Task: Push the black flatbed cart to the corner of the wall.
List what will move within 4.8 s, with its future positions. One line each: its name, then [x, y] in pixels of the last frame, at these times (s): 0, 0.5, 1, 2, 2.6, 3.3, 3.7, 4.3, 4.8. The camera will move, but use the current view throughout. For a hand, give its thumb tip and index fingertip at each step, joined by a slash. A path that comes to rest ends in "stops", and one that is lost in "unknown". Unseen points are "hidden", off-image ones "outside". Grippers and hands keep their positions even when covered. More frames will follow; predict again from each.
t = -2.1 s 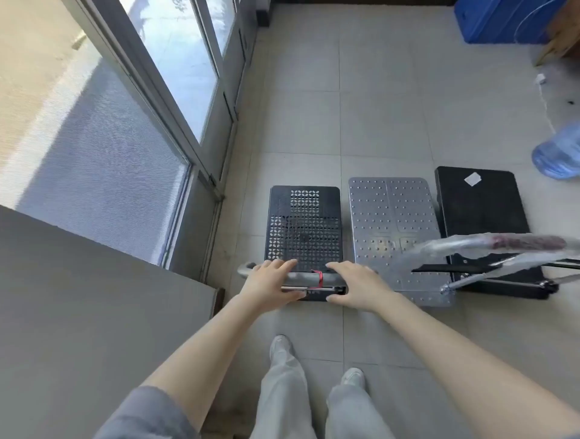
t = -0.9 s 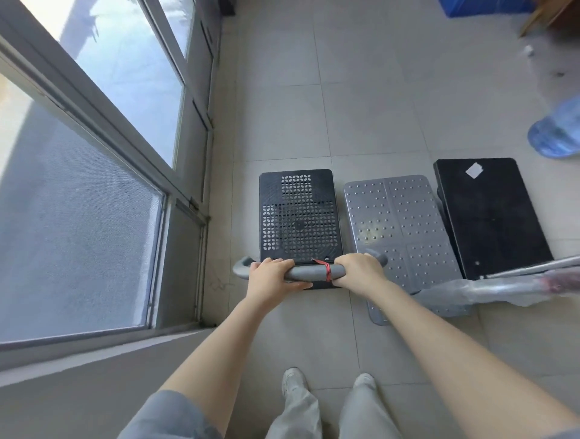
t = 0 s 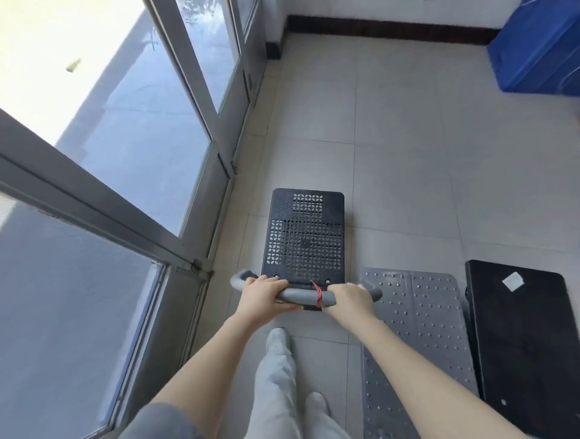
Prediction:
black perforated flatbed cart: [305, 244] [306, 191] [316, 138] [323, 59] [322, 21] outside outside outside outside
left hand: [300, 305]/[280, 297] [299, 208]/[283, 201] [314, 127]/[299, 124] [329, 13]/[319, 17] outside outside outside outside outside
right hand: [325, 300]/[328, 300] [321, 206]/[325, 207] [332, 127]/[338, 124] [346, 31]/[349, 15] outside outside outside outside outside

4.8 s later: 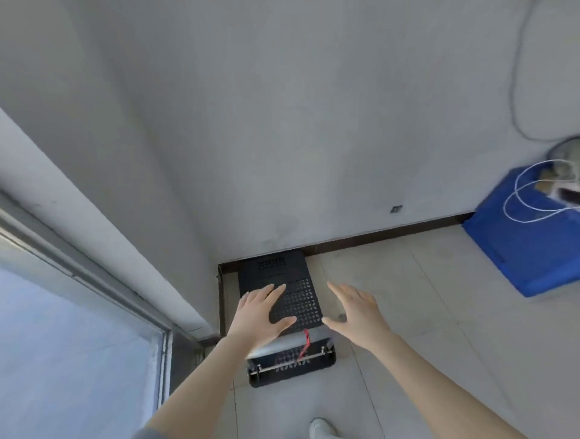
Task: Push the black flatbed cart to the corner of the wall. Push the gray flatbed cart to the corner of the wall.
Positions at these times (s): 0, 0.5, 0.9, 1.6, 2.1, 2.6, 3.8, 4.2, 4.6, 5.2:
left hand: [294, 314]/[284, 280] [433, 405]/[434, 330] outside unknown
right hand: [321, 314]/[329, 278] [455, 396]/[496, 353] outside unknown

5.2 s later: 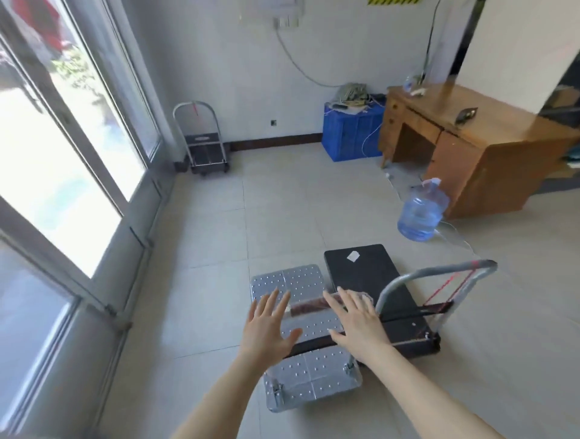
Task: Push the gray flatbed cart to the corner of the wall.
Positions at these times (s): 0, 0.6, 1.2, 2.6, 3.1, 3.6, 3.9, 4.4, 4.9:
gray studded flatbed cart: [302, 330] [302, 330] [302, 313] [285, 266] [276, 236] [268, 212] [265, 198] [261, 177] [254, 161]
left hand: [301, 325]/[289, 287] [323, 316]/[309, 284] [309, 314]/[301, 304] [280, 258]/[277, 245] [269, 218]/[265, 206] [261, 188]/[257, 178] [257, 172]/[254, 164] [255, 148]/[252, 142] [249, 132]/[246, 126]
right hand: [328, 323]/[326, 286] [333, 313]/[324, 282] [326, 309]/[327, 300] [304, 257]/[300, 242] [287, 215]/[285, 204] [278, 187]/[275, 177] [273, 171]/[271, 161] [268, 147]/[266, 140] [260, 133]/[258, 124]

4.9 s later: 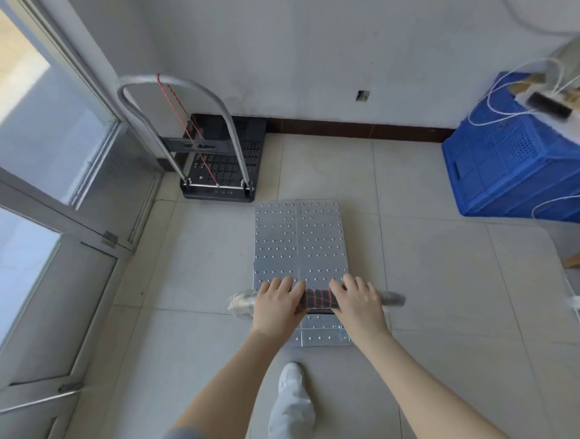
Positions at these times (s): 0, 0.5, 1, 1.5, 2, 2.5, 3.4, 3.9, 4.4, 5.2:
gray studded flatbed cart: [301, 267] [294, 179] [293, 128] [287, 103] [284, 90] [286, 84] [296, 141] stops
left hand: [299, 320]/[294, 299] [286, 219]/[282, 199] [284, 161]/[282, 142] [277, 129]/[275, 113] [279, 109]/[275, 93] [283, 93]/[279, 82] [292, 78]/[292, 36] [363, 13]/outside [556, 175]/outside unknown
right hand: [338, 328]/[340, 293] [321, 224]/[322, 200] [315, 170]/[316, 148] [306, 139]/[309, 118] [305, 114]/[308, 96] [305, 96]/[310, 82] [295, 77]/[303, 33] [374, 12]/outside [577, 211]/outside unknown

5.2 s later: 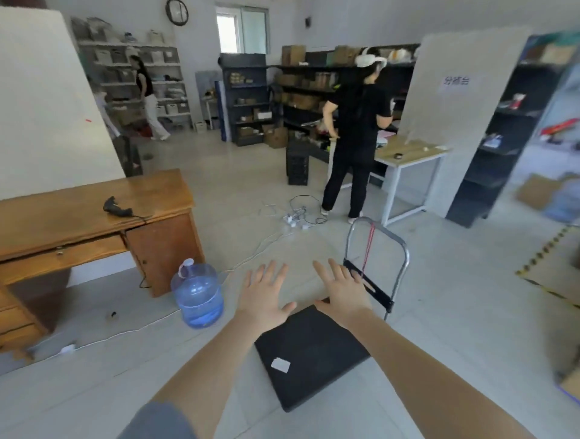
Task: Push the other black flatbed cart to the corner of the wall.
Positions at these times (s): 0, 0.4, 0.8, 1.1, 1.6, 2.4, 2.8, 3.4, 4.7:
black flatbed cart with white sticker: [313, 348] [313, 348] [313, 348] [313, 348] [313, 348] [313, 348] [313, 348] [313, 348] [374, 243]
left hand: [296, 299]/[285, 259] [400, 242]/[397, 215] [514, 236]/[516, 212] [526, 214]/[525, 192] [475, 188]/[467, 173] [410, 167]/[397, 158] [405, 185]/[395, 179] [396, 199]/[389, 198] [394, 247]/[392, 243]
right hand: [313, 296]/[314, 258] [415, 253]/[419, 224] [526, 245]/[535, 218] [539, 218]/[542, 193] [489, 186]/[487, 168] [411, 164]/[402, 153] [402, 184]/[392, 176] [387, 194]/[378, 190] [378, 233]/[373, 231]

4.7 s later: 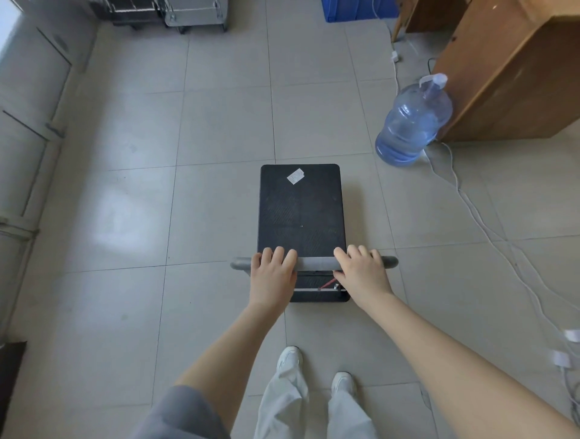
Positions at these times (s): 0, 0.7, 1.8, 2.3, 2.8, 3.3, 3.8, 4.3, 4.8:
black flatbed cart with white sticker: [302, 228] [299, 151] [295, 4] outside outside outside outside outside outside
left hand: [284, 275]/[286, 264] [281, 187]/[282, 176] [284, 39]/[285, 25] outside outside outside outside outside outside
right hand: [344, 286]/[346, 266] [331, 193]/[334, 177] [323, 40]/[322, 26] outside outside outside outside outside outside

